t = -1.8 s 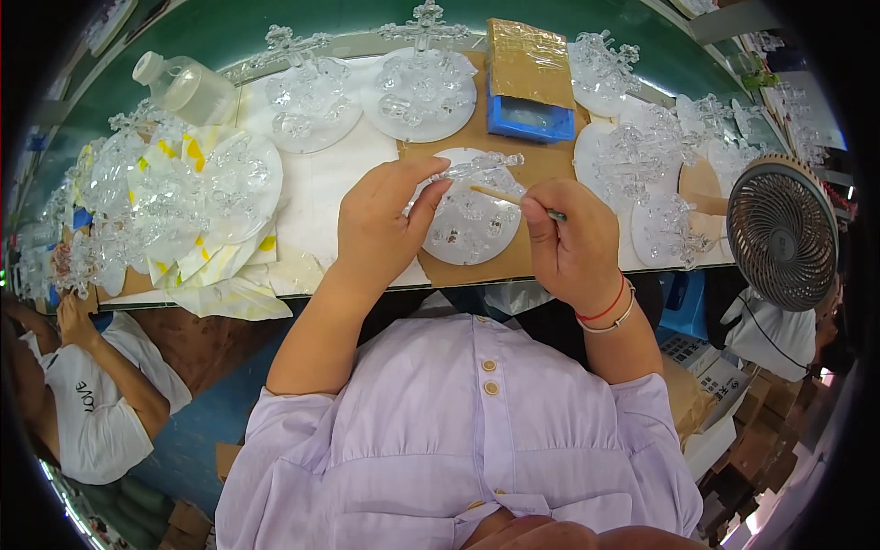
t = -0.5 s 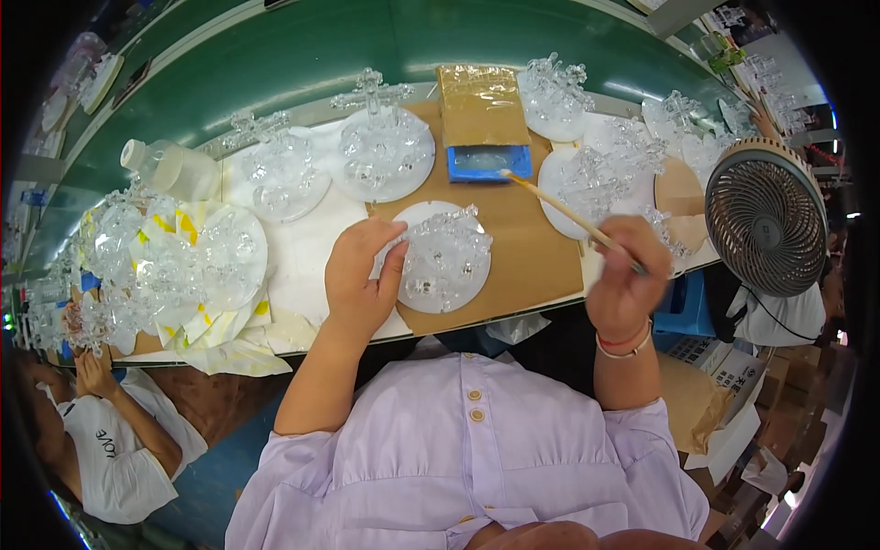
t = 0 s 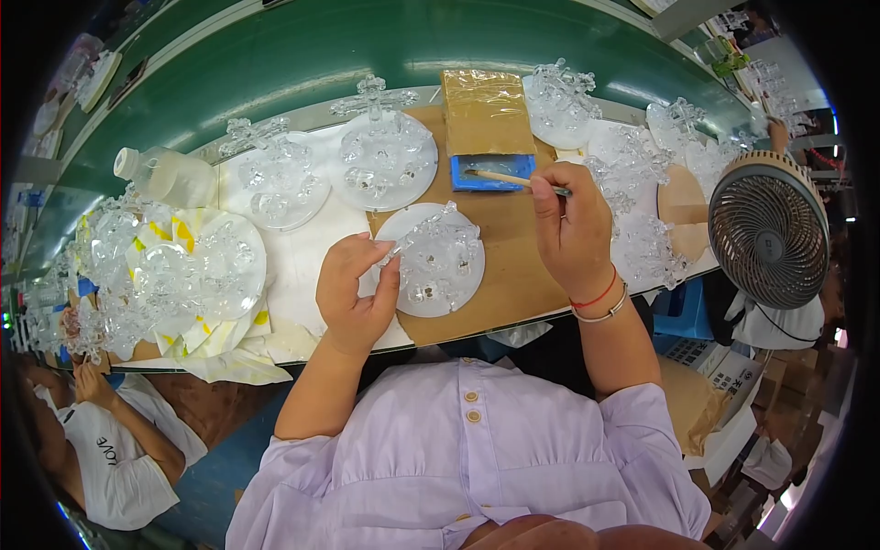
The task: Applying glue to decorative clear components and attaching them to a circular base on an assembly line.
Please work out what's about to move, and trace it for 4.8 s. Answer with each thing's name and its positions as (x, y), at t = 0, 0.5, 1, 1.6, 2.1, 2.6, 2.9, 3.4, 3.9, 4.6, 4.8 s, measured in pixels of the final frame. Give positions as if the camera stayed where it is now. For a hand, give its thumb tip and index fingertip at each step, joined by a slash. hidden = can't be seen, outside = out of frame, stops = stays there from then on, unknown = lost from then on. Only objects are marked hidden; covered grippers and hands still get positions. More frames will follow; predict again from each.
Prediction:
wooden-handled glue brush: (518, 180) (533, 178) (574, 220) (516, 316) (498, 301) (500, 259) (459, 279) (477, 252) (497, 259) (523, 244) (527, 245)
right hand: (533, 182)/(540, 176) (557, 183)/(562, 177) (619, 252)/(624, 231) (544, 345)/(555, 334) (505, 321)/(517, 318) (538, 263)/(540, 258) (459, 306)/(476, 299) (486, 246)/(500, 245) (507, 258)/(515, 251) (527, 238)/(539, 232) (529, 244)/(544, 234)

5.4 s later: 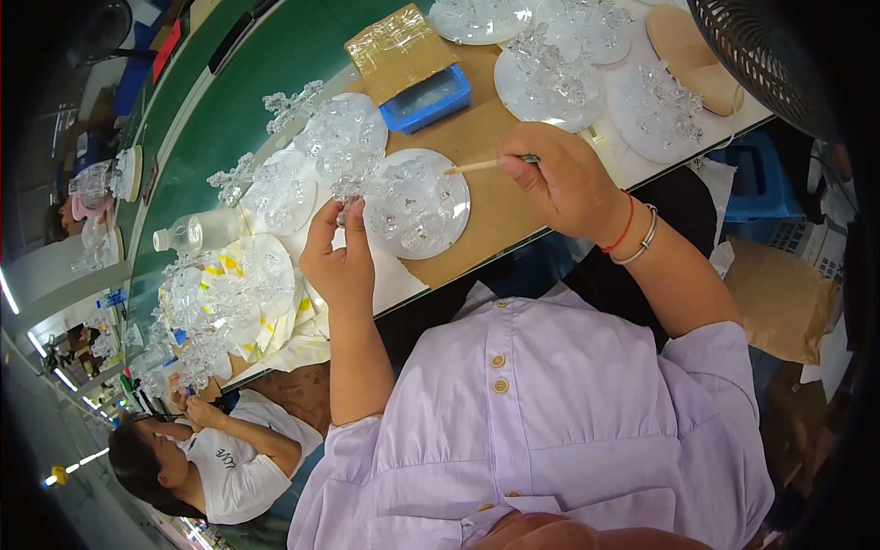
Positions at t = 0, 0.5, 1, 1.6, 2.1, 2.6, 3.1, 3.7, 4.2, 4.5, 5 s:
wooden-handled glue brush: (491, 164) (501, 167) (500, 181) (509, 209) (495, 233) (506, 220) (506, 227) (505, 240) (504, 204) (506, 195) (508, 226)
left hand: (357, 204)/(343, 198) (355, 203)/(340, 200) (355, 203)/(341, 200) (356, 203)/(343, 198) (359, 202)/(344, 197) (361, 202)/(346, 197) (360, 209)/(344, 203) (356, 205)/(346, 181) (361, 222)/(342, 196) (363, 222)/(343, 198) unknown
right hand: (502, 164)/(507, 149) (512, 168)/(515, 156) (499, 192)/(511, 179) (508, 219)/(517, 206) (502, 251)/(506, 240) (518, 226)/(524, 219) (518, 230)/(523, 223) (513, 246)/(517, 239) (514, 206)/(519, 199) (515, 200)/(523, 194) (515, 231)/(523, 227)

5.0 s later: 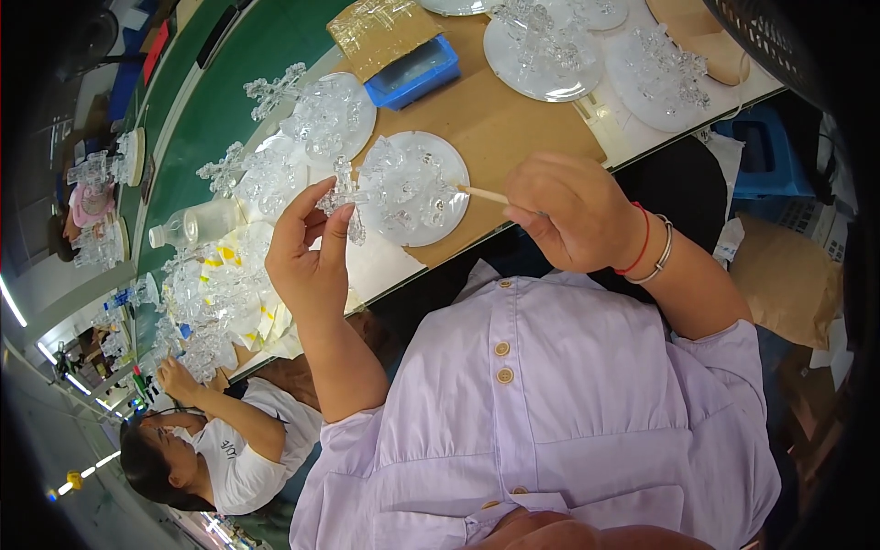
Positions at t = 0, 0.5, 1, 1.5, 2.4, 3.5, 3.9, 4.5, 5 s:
wooden-handled glue brush: (502, 199) (504, 226) (506, 193) (514, 196) (513, 159) (477, 42) (548, 205) (502, 212) (517, 208)
clear cross ornament on round white base: (400, 192) (402, 198) (401, 197) (410, 192) (410, 192) (375, 180) (397, 177) stops
right hand: (510, 205)/(518, 200) (506, 231)/(512, 221) (517, 192)/(522, 184) (525, 197)/(533, 192) (528, 157)/(534, 148) (492, 36)/(509, 20) (580, 221)/(589, 211) (507, 227)/(515, 215) (524, 220)/(531, 210)

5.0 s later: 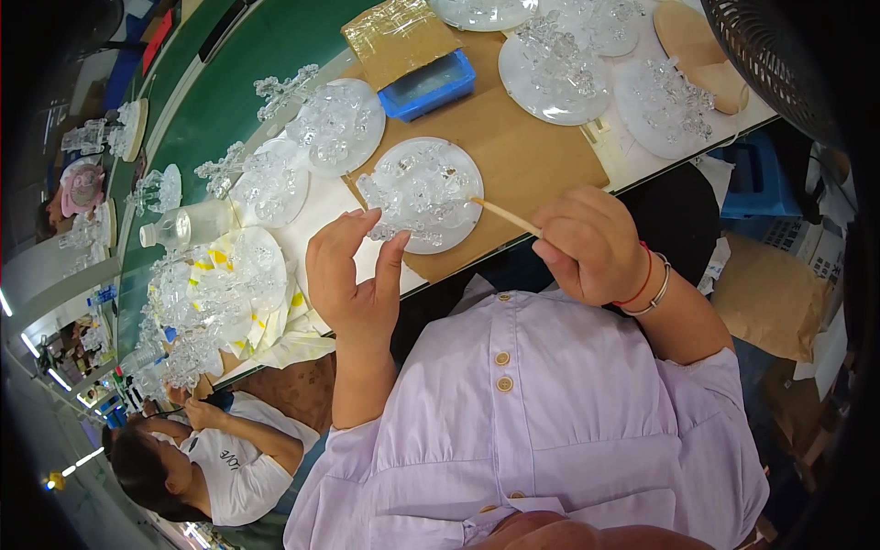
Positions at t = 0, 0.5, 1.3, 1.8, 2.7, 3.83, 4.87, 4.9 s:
wooden-handled glue brush: (529, 228) (525, 236) (534, 224) (537, 225) (524, 248) (625, 176) (641, 186) (638, 181)
clear cross ornament on round white base: (162, 190) (162, 190) (162, 190) (162, 190) (162, 190) (271, 54) (323, 303) (320, 291)
left hand: (402, 231)/(376, 214) (403, 234)/(373, 214) (410, 235)/(384, 214) (407, 238)/(378, 215) (412, 252)/(395, 242) (224, 47)/(219, 50) (259, 295)/(248, 288) (263, 281)/(251, 275)
right hand: (536, 240)/(544, 231) (532, 247)/(541, 240) (550, 231)/(557, 225) (546, 235)/(553, 229) (530, 262)/(542, 254) (683, 229)/(674, 201) (706, 280)/(701, 234) (703, 279)/(701, 231)

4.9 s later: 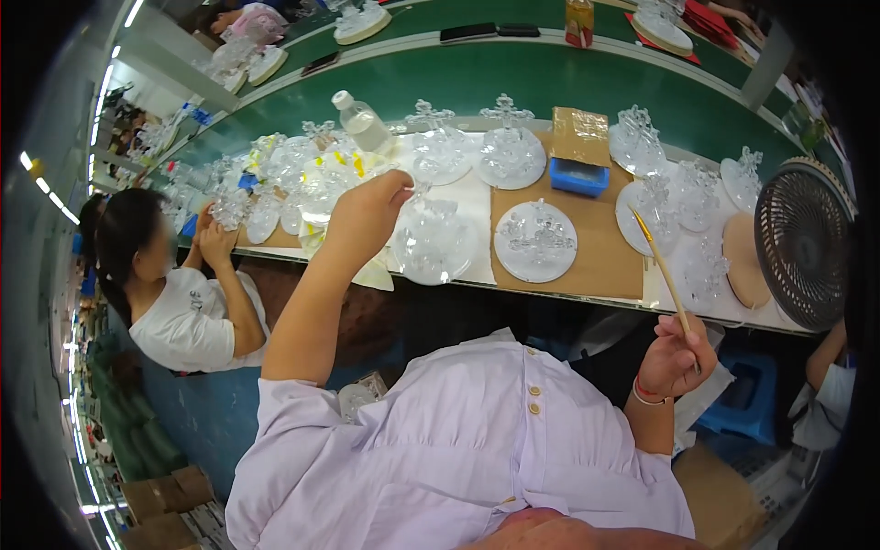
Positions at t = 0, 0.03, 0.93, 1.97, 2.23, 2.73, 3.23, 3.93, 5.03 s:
wooden-handled glue brush: (667, 279) (667, 275) (632, 206) (621, 189) (625, 261) (599, 274) (596, 260) (605, 260) (603, 267)
clear cross ornament on round white base: (433, 238) (437, 231) (461, 198) stops
left hand: (409, 194)/(405, 184) (417, 190)/(414, 180) (519, 263)/(528, 234) (524, 263)/(528, 242) (522, 263)/(524, 241) (518, 264)/(518, 230) (523, 266)/(522, 239) (528, 267)/(527, 237) (513, 250)/(524, 229)
right hand: (683, 354)/(689, 325) (682, 350)/(690, 322) (656, 230)/(662, 225) (628, 199)/(635, 197) (643, 283)/(646, 279) (605, 285)/(611, 280) (601, 271)/(607, 265) (612, 274)/(617, 268) (609, 282)/(615, 276)

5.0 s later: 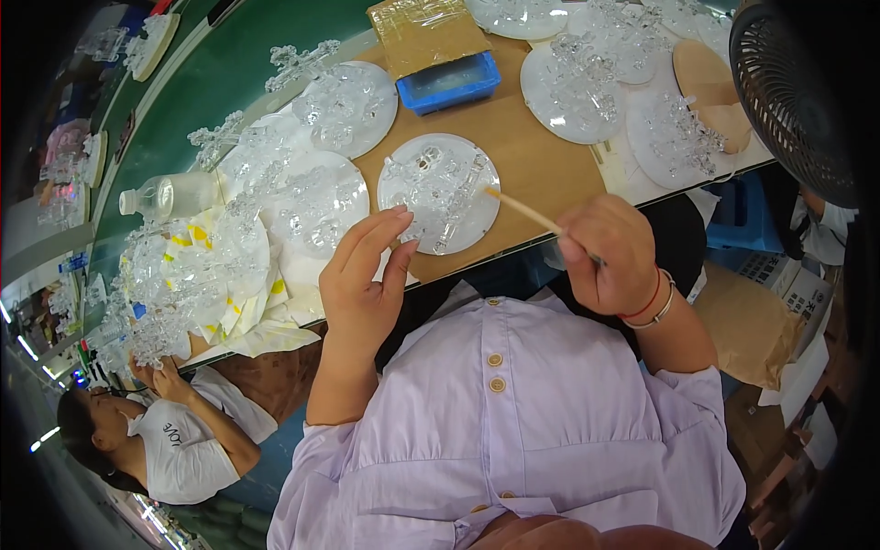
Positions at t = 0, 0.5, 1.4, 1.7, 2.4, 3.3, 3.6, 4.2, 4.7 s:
wooden-handled glue brush: (545, 221) (544, 225) (554, 246) (548, 207) (546, 256) (575, 254) (569, 275) (578, 232) (570, 274)
clear cross ornament on round white base: (437, 195) (439, 197) (445, 205) (449, 205) (457, 205) (472, 201) (471, 202) (479, 202) (487, 189)
left hand: (409, 243)/(406, 216) (413, 244)/(410, 223) (430, 254)/(432, 243) unknown
right hand: (562, 237)/(569, 234) (563, 235)/(567, 233) (572, 252)/(575, 252) (567, 213)/(572, 211) (559, 266)/(566, 264) (588, 261)/(595, 261) (575, 284)/(584, 285) (590, 241)/(598, 242) (576, 293)/(588, 295)

